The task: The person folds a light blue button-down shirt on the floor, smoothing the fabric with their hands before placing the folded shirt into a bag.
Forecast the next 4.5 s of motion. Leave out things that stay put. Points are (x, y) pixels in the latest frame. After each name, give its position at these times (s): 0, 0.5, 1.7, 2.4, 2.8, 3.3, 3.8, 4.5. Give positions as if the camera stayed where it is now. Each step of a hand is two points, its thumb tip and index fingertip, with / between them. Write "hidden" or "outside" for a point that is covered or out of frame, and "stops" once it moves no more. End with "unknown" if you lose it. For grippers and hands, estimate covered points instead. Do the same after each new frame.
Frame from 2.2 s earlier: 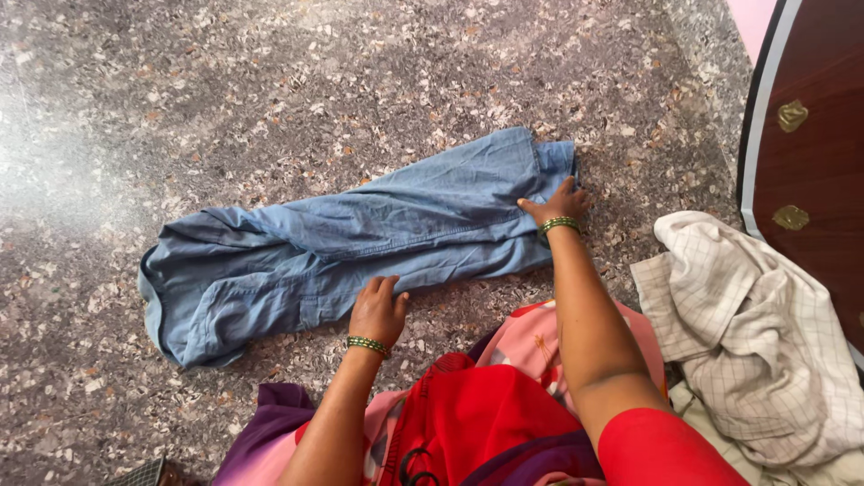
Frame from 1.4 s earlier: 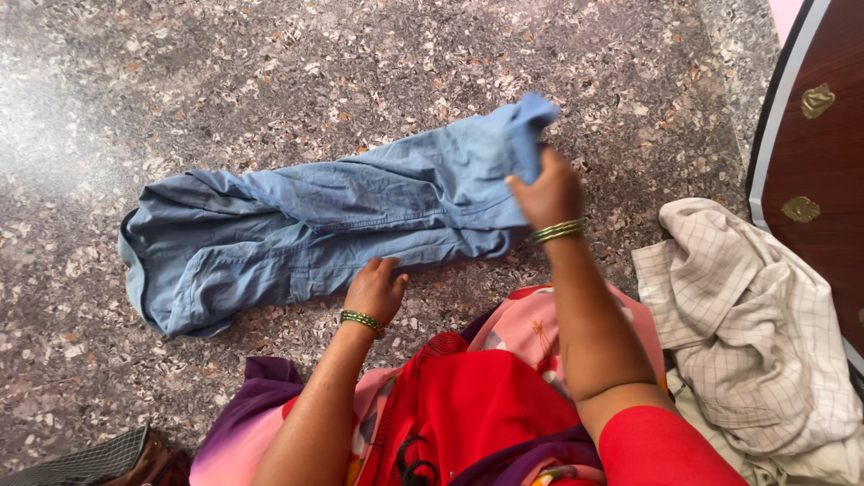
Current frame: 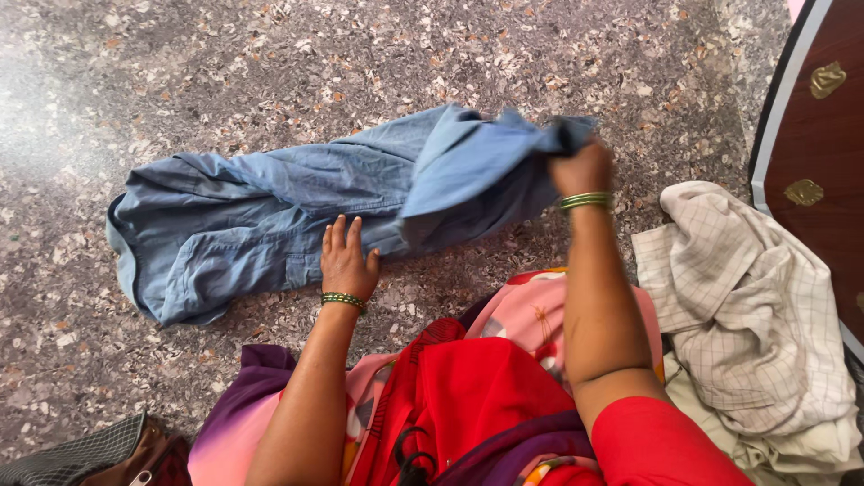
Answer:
light blue button-down shirt: (344, 209) (357, 204) (358, 201) (360, 199) (360, 201) (361, 203) (358, 211) (361, 213)
left hand: (375, 252)/(356, 218) (380, 269)/(359, 226) (381, 267)/(357, 224) (356, 232)/(339, 211) (302, 211)/(282, 190) (289, 215)/(283, 201) (312, 223)/(299, 227) (317, 228)/(305, 231)
right hand: (551, 147)/(559, 132) (462, 213)/(482, 162) (594, 140)/(586, 124) (541, 153)/(552, 157) (545, 141)/(563, 130) (576, 127)/(580, 135) (574, 148)/(576, 150) (503, 151)/(518, 125)

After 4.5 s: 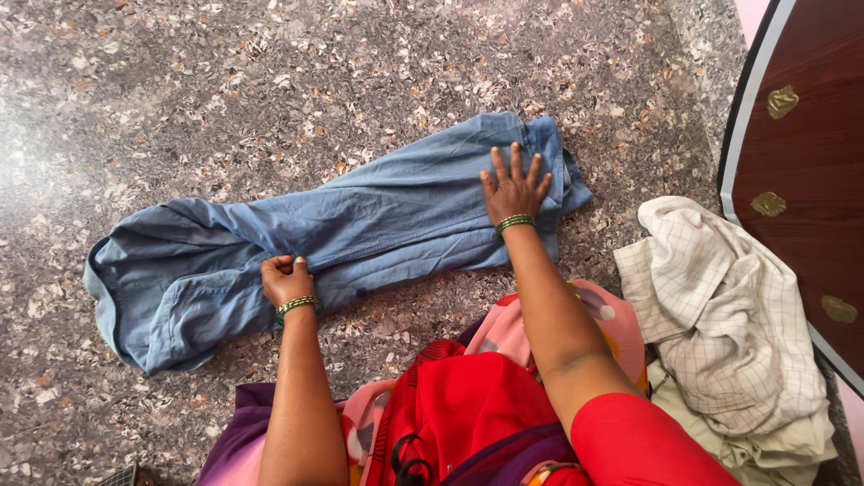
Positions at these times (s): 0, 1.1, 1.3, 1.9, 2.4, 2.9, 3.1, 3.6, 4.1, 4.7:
light blue button-down shirt: (344, 240) (346, 242) (346, 241) (323, 261) (308, 265) (310, 266) (310, 267) (314, 269) (344, 249) (357, 247)
left hand: (301, 257)/(289, 260) (398, 272)/(384, 234) (396, 272)/(383, 234) (377, 241)/(365, 220) (365, 240)/(361, 231) (376, 250)/(367, 234) (377, 249)/(371, 237) (366, 241)/(385, 236) (333, 236)/(329, 234) (327, 277)/(283, 236)
right hand: (480, 173)/(492, 148) (516, 189)/(581, 167) (518, 189)/(570, 176) (445, 209)/(466, 168) (413, 239)/(417, 239) (407, 228)/(411, 193) (405, 229)/(411, 192) (426, 236)/(413, 208) (551, 208)/(561, 190) (564, 201)/(553, 188)

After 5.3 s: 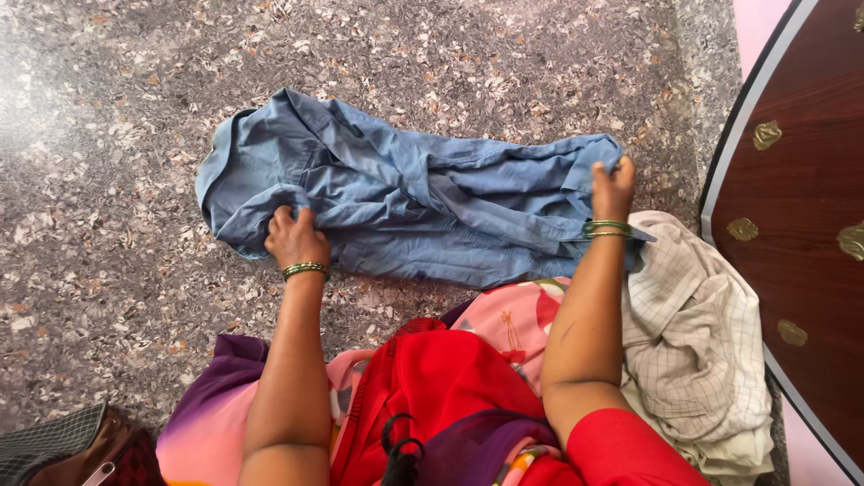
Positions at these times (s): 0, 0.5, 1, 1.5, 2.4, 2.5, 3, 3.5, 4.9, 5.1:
light blue button-down shirt: (419, 200) (415, 199) (409, 187) (412, 190) (295, 162) (302, 160) (380, 189) (384, 176) (385, 157) (386, 133)
left hand: (318, 234)/(308, 215) (292, 245)/(290, 231) (289, 296)/(278, 287) (290, 260)/(257, 257) (125, 284)/(105, 275) (162, 287)/(154, 274) (218, 262)/(196, 272) (324, 193)/(315, 164) (326, 116)/(304, 87) (314, 95)/(292, 66)
right hand: (605, 163)/(616, 160) (494, 217)/(494, 205) outside (537, 261)/(537, 219) (492, 125)/(488, 117) (524, 141)/(516, 135) (581, 206)/(595, 196) (435, 180)/(434, 152) (450, 102)/(453, 72) (452, 69)/(455, 36)

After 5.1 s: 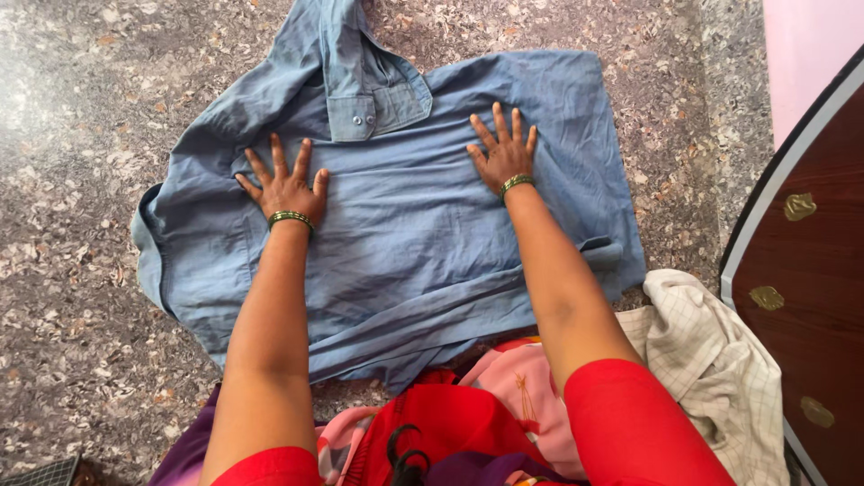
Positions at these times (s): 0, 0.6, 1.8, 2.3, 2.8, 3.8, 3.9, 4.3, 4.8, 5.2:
light blue button-down shirt: (398, 209) (400, 209) (444, 272) (450, 261) (428, 232) (419, 223) stops
left hand: (327, 171)/(306, 140) (291, 223)/(280, 194) (348, 364)/(342, 345) (313, 350)/(307, 349) (318, 335)/(304, 334) (303, 300)/(282, 296) (309, 295)/(281, 287) (375, 297)/(368, 267) (391, 320)/(381, 288) (384, 310)/(374, 280)
right hand: (468, 147)/(472, 115) (521, 192)/(528, 169) (804, 418)/(860, 407) (862, 316)/(846, 298) (633, 273)/(639, 271) (658, 257)/(662, 260) (652, 258)/(658, 258) (584, 234)/(596, 222) (529, 265)/(546, 239) (532, 269)/(555, 243)

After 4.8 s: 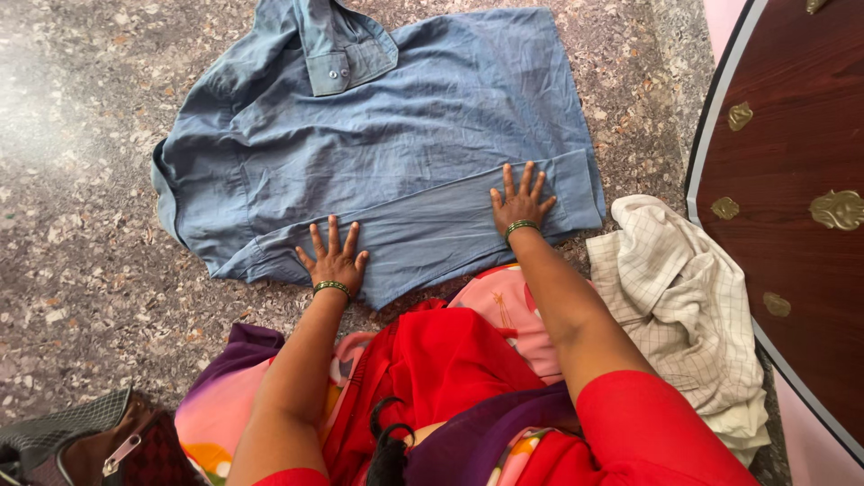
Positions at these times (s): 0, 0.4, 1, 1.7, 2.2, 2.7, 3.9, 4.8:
light blue button-down shirt: (382, 162) (382, 162) (376, 145) (370, 140) (371, 143) (374, 142) (366, 142) (371, 136)
left hand: (366, 250)/(354, 222) (357, 240)/(346, 214) (201, 89)/(139, 64) (165, 59)/(154, 49) (134, 62)/(143, 58) (124, 90)/(132, 83) (262, 79)/(242, 45) (263, 56)/(247, 33)
right hand: (492, 190)/(507, 164) (496, 194)/(517, 166) (308, 70)/(317, 25) outside outside outside (467, 42)/(473, 13) (525, 21)/outside

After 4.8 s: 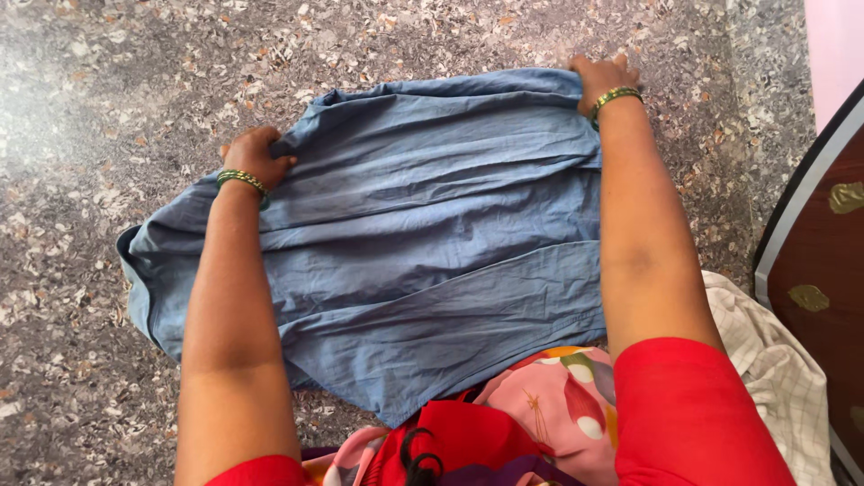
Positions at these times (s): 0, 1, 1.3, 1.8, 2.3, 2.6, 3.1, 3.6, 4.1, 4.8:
light blue button-down shirt: (412, 236) (407, 300) (411, 290) (404, 264) (404, 278) (405, 297) stops
left hand: (293, 161)/(276, 138) (225, 272)/(226, 274) (187, 230)/(192, 232) (198, 198)/(187, 190) (235, 258)/(232, 265) (234, 257)/(235, 236) (361, 229)/(337, 200) (404, 210)/(390, 180) (277, 215)/(251, 187) (373, 217)/(353, 187)
right hand: (587, 107)/(573, 71) (639, 204)/(633, 193) (667, 110)/(663, 106) (645, 69)/(636, 71) (633, 167)/(627, 156) (645, 183)/(647, 163) (543, 170)/(557, 139) (394, 228)/(388, 193) (584, 165)/(607, 138) (460, 186)/(472, 151)

